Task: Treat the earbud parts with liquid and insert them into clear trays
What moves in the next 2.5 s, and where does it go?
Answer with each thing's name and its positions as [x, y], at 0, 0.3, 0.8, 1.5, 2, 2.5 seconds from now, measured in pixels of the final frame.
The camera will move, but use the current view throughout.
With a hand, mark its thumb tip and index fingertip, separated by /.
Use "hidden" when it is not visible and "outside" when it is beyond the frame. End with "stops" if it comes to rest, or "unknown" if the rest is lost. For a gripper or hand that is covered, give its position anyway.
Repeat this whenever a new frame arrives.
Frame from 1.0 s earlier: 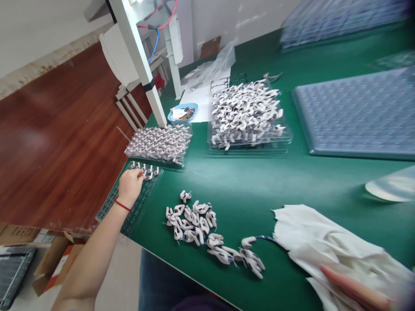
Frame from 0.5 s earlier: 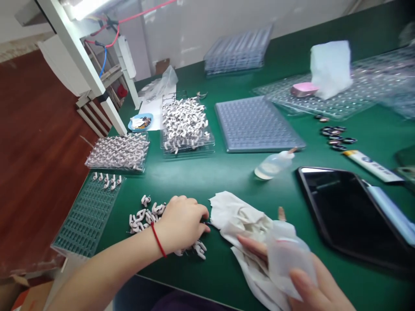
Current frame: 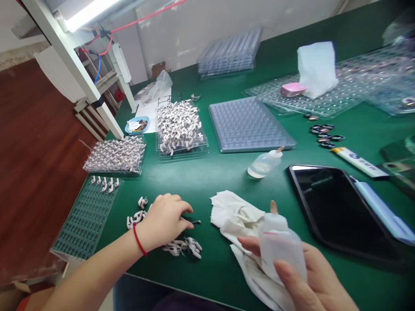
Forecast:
translucent squeeze bottle: [281, 251] [231, 222] [203, 216] [243, 245] [247, 251] [238, 245]
white earbud part with wire: [185, 225] [181, 222] [181, 221] [195, 248] [198, 258] [200, 263]
left hand: [191, 226]/[190, 218] [182, 225]/[180, 223] [186, 225]/[184, 224] [194, 253]/[196, 252] [202, 265]/[198, 263] [204, 267]/[200, 265]
right hand: [268, 255]/[255, 233] [221, 231]/[220, 216] [195, 219]/[199, 212] [212, 243]/[219, 233] [212, 252]/[219, 242] [205, 256]/[210, 249]

